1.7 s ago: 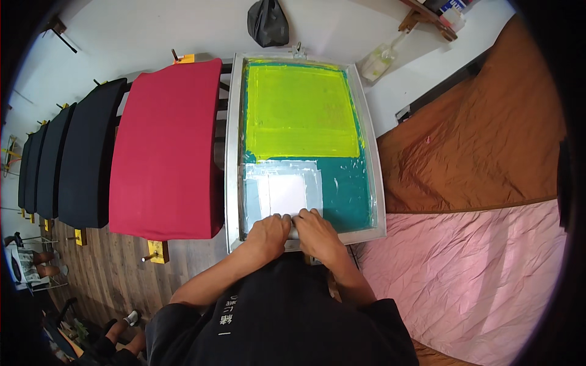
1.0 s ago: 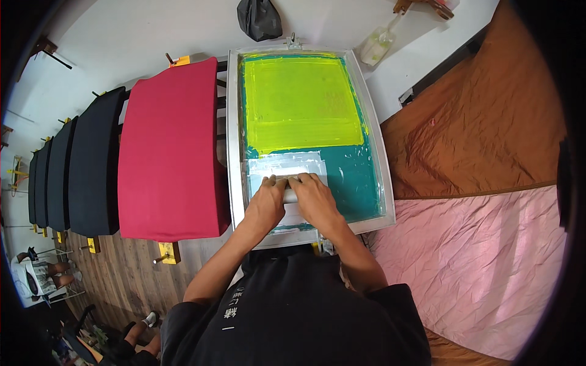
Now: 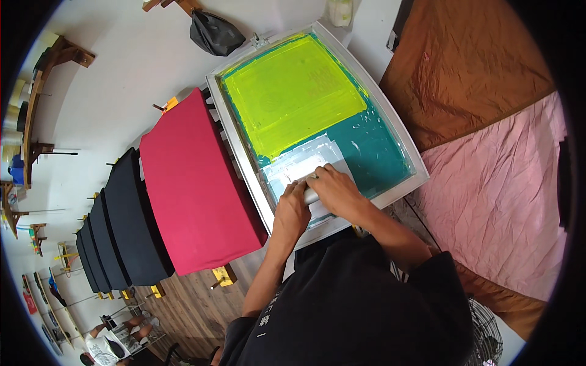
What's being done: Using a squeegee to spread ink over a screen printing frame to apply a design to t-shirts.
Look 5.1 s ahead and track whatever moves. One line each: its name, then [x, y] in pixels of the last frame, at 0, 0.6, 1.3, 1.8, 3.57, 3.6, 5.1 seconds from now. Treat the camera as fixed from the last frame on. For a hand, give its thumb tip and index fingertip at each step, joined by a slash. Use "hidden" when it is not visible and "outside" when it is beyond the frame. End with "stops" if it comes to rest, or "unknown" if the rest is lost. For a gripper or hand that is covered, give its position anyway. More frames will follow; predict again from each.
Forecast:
small metal-handled squeegee: [309, 191] [312, 199] [314, 204] [320, 207] [319, 225] [318, 224] [310, 205]
left hand: [299, 201]/[305, 180] [302, 209]/[309, 188] [303, 212]/[310, 193] [309, 216]/[315, 196] [305, 235]/[306, 216] [304, 234]/[306, 215] [296, 214]/[300, 197]
right hand: [322, 188]/[313, 180] [326, 197]/[318, 189] [327, 202]/[320, 196] [333, 206]/[324, 198] [334, 223]/[318, 212] [333, 223]/[318, 213] [322, 202]/[310, 194]

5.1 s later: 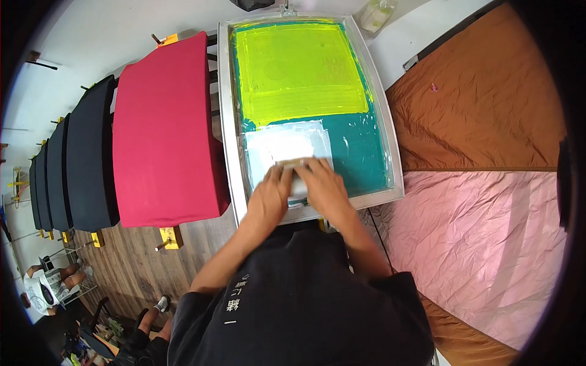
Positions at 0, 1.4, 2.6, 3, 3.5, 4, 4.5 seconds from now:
small metal-handled squeegee: [297, 180] [279, 147] [294, 202] [278, 161] [287, 211] [288, 242] [312, 234]
left hand: [279, 187]/[288, 170] [269, 155]/[275, 143] [273, 211]/[280, 198] [260, 174]/[266, 163] [271, 219]/[271, 208] [269, 246]/[277, 232] [297, 238]/[309, 224]
right hand: [311, 181]/[300, 170] [293, 146]/[291, 144] [309, 205]/[297, 195] [293, 169]/[284, 162] [302, 215]/[291, 206] [303, 244]/[288, 229] [328, 233]/[318, 222]

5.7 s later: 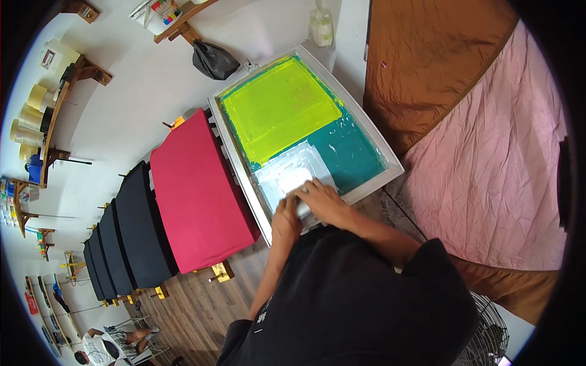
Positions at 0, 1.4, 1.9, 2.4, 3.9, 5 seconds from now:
small metal-handled squeegee: [301, 205] [278, 207] [259, 181] [259, 189] [270, 210] [261, 187]
left hand: [291, 213]/[295, 196] [267, 218]/[268, 205] [251, 193]/[252, 183] [252, 201]/[252, 192] [263, 222]/[263, 204] [253, 199]/[256, 186]
right hand: [310, 200]/[301, 194] [290, 206]/[277, 198] [271, 182]/[259, 176] [270, 190]/[262, 186] [283, 211]/[268, 203] [274, 186]/[267, 182]

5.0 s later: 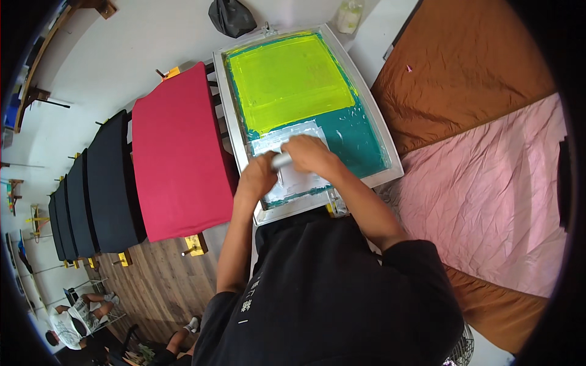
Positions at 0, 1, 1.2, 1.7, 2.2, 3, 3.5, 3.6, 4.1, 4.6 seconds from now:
small metal-handled squeegee: [282, 159] [291, 156] [290, 189] [274, 164] [279, 171] [284, 182] [278, 164] [278, 162] [295, 156] [310, 165]
left hand: [271, 171]/[276, 158] [280, 166]/[284, 155] [275, 200]/[280, 185] [260, 178]/[265, 163] [264, 183]/[268, 172] [273, 193]/[272, 183] [264, 174]/[268, 158] [264, 172]/[269, 153] [283, 169]/[292, 148] [299, 175]/[309, 153]
right hand: [297, 161]/[289, 155] [307, 159]/[296, 151] [304, 190]/[292, 180] [287, 166]/[276, 157] [293, 173]/[281, 167] [298, 182]/[287, 175] [292, 163]/[279, 155] [293, 162]/[279, 152] [310, 159]/[301, 149] [321, 167]/[315, 160]

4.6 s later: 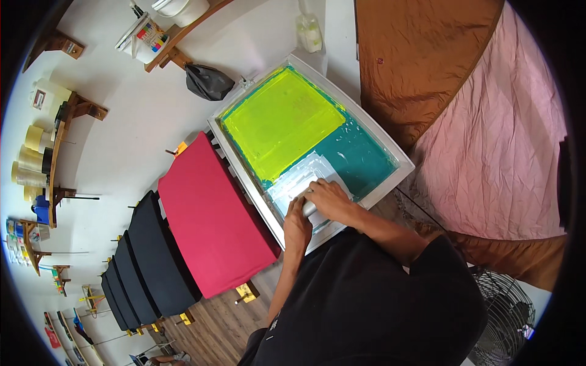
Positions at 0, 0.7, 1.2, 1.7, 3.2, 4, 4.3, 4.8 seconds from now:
small metal-handled squeegee: [308, 204] [314, 205] [316, 208] [315, 212] [317, 218] [319, 221] [322, 223] [300, 193]
left hand: [301, 215]/[303, 195] [307, 217]/[308, 196] [310, 218]/[311, 198] [309, 223]/[310, 203] [310, 226]/[310, 208] [311, 233]/[311, 213] [312, 233]/[313, 214] [293, 202]/[296, 189]
right hand: [318, 202]/[312, 197] [323, 202]/[317, 197] [326, 205]/[320, 200] [325, 210]/[320, 203] [328, 216]/[319, 209] [328, 219]/[322, 214] [331, 220]/[323, 214] [308, 186]/[304, 187]

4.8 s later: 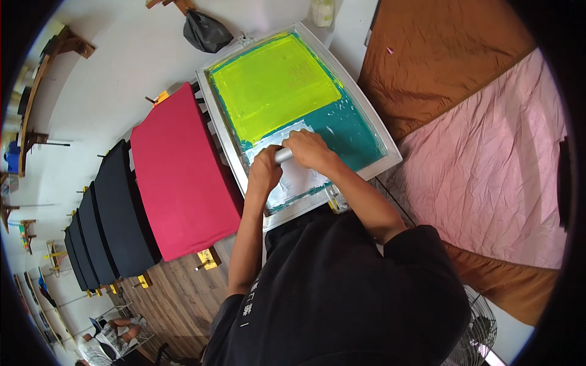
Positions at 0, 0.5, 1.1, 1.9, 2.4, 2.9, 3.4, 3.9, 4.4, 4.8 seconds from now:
small metal-handled squeegee: [283, 155] [296, 197] [262, 165] [233, 168] [240, 182] [244, 177] [258, 202] [252, 186] [266, 210] [241, 169]
left hand: [274, 164]/[280, 150] [284, 205]/[289, 189] [249, 177]/[249, 163] [226, 178]/[224, 169] [232, 191]/[232, 189] [237, 188]/[235, 180] [249, 211]/[246, 201] [244, 201]/[245, 193] [257, 219]/[255, 207] [233, 185]/[234, 177]
right hand: [294, 149]/[289, 149] [314, 193]/[298, 184] [274, 164]/[258, 159] [243, 170]/[227, 163] [250, 183]/[237, 178] [254, 179]/[241, 173] [267, 204]/[250, 195] [261, 187]/[253, 185] [276, 208]/[258, 200] [251, 172]/[242, 168]

